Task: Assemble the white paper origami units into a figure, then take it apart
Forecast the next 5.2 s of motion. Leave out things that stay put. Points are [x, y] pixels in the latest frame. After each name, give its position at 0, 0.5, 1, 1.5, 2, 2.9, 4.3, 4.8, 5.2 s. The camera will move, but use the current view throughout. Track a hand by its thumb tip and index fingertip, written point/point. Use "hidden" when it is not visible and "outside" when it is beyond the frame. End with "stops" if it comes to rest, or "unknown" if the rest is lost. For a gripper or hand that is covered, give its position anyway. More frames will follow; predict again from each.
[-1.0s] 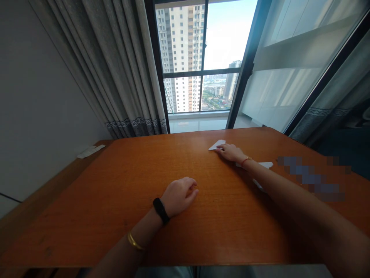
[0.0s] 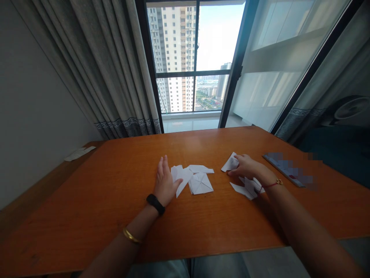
white origami heart: [182, 178] [183, 177] hidden hidden hidden hidden [133, 163] stops
white origami square: [201, 184] [201, 184] [193, 180] hidden hidden hidden hidden hidden hidden
white origami boat: [230, 163] [226, 162] [234, 157] [194, 177] hidden hidden hidden hidden hidden
white origami crane: [252, 187] [246, 184] [204, 177] hidden hidden hidden hidden hidden hidden
left hand: [180, 177]/[166, 156] [195, 195]/[184, 166] [194, 197]/[191, 168] [189, 201]/[178, 160] [176, 172]/[174, 159] [160, 153]/[153, 146] [164, 169]/[164, 173] [167, 171]/[164, 176] [168, 172]/[165, 177]
right hand: [229, 174]/[233, 160] [256, 191]/[253, 177] [210, 161]/[211, 152] [198, 177]/[193, 162] [203, 169]/[201, 156] [201, 172]/[198, 160] [206, 164]/[213, 150] [206, 164]/[216, 173] [204, 165]/[210, 175]

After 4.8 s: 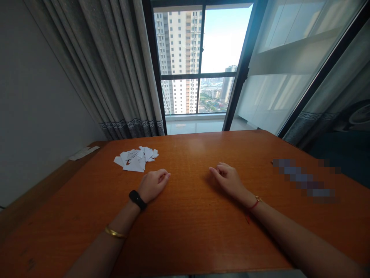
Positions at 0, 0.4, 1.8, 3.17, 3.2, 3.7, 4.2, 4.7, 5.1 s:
white origami heart: [135, 165] [135, 165] [131, 168] [192, 186] [192, 186] [185, 188] [193, 163] [162, 161] [155, 159]
left hand: [170, 174]/[167, 180] [171, 175]/[168, 181] [156, 169]/[149, 160] [195, 185]/[192, 164] [194, 189]/[191, 166] [187, 182]/[183, 170] [191, 178]/[188, 167] [169, 161]/[167, 163] [162, 162]/[161, 163]
right hand: [212, 168]/[222, 179] [209, 170]/[215, 180] [207, 171]/[215, 181] [201, 182]/[199, 175] [202, 180]/[201, 177] [195, 189]/[194, 184] [199, 176]/[199, 182] [189, 161]/[189, 161] [179, 163]/[183, 161]

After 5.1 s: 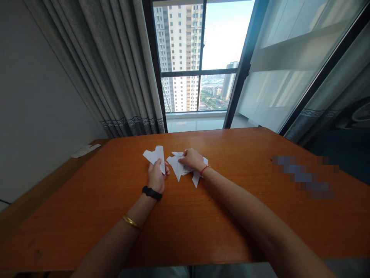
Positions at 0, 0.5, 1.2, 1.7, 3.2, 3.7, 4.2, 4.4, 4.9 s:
white origami heart: [156, 157] [173, 160] [155, 158] [151, 159] [158, 162] [167, 163] [187, 169] stops
white origami heart: [178, 164] [184, 156] [162, 158] [159, 158] [162, 164] hidden hidden hidden hidden
left hand: [162, 159]/[161, 161] [178, 167]/[184, 168] [162, 159]/[167, 160] [160, 161]/[161, 163] [165, 163]/[166, 163] [172, 160]/[177, 165] [187, 175]/[183, 162] [189, 179]/[194, 173] [191, 179]/[192, 170]
right hand: [179, 160]/[183, 159] [194, 153]/[193, 148] [183, 167]/[181, 158] [176, 169]/[174, 167] [177, 168]/[173, 169] [172, 164]/[180, 159] [190, 172]/[189, 170] [187, 179]/[186, 176] [189, 175]/[190, 176]

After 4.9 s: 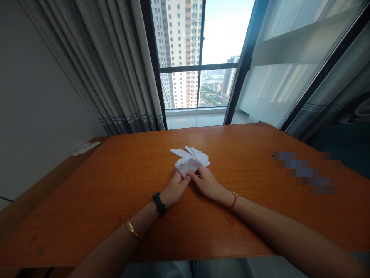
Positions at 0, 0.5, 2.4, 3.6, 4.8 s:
white origami heart: [187, 166] [193, 158] hidden [222, 138] [222, 138]
left hand: [190, 176]/[191, 167] [186, 171]/[187, 178] [186, 169]/[188, 171] [175, 162]/[177, 158] [182, 172]/[175, 151]
right hand: [189, 172]/[190, 172] [194, 163]/[195, 164] unknown

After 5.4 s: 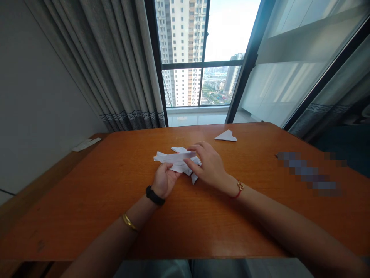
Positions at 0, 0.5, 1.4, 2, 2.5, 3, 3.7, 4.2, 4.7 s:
white origami boat: [172, 161] [166, 166] [166, 166] [174, 165] [175, 165] [185, 179] [187, 177] [188, 175] [205, 164]
white origami boat: [180, 150] [180, 150] [191, 137] [176, 162] [175, 163] hidden hidden hidden hidden
left hand: [174, 163]/[176, 150] [166, 160]/[167, 155] [174, 157]/[174, 158] [169, 154]/[178, 157] [176, 159]/[180, 158] [190, 183]/[187, 171] [188, 188]/[187, 187] [192, 181]/[187, 169] [189, 174]/[186, 164]
right hand: [187, 160]/[190, 156] [192, 156]/[194, 155] [191, 140]/[192, 142] [183, 166]/[185, 170] [182, 167]/[185, 171] [197, 181]/[197, 181] [192, 184]/[194, 183] [197, 168]/[197, 168] unknown

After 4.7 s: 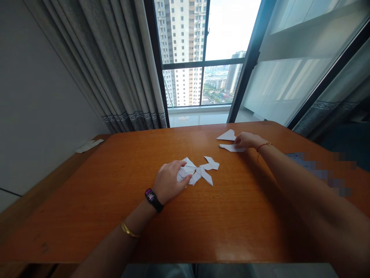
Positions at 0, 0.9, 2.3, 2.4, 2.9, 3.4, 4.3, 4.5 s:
white origami square: [187, 166] [187, 166] hidden hidden hidden [185, 168] [183, 180] [183, 180]
white origami boat: [207, 165] [236, 147] stops
white origami crane: [210, 164] [205, 153] [192, 153] [188, 158] [183, 159] [169, 155] [172, 154] [184, 162]
white origami crane: [201, 175] [201, 175] [179, 163] [182, 161] [182, 160] [167, 156] [171, 155] [183, 163]
white origami crane: hidden hidden [183, 183] [183, 183] [183, 183] [183, 183] [190, 162] [192, 162]
left hand: [190, 176]/[188, 165] [189, 171]/[189, 169] [187, 165]/[184, 163] [189, 166]/[185, 164] [186, 164]/[182, 162] [175, 158]/[171, 158] [179, 159]/[175, 156] [190, 167]/[188, 162]

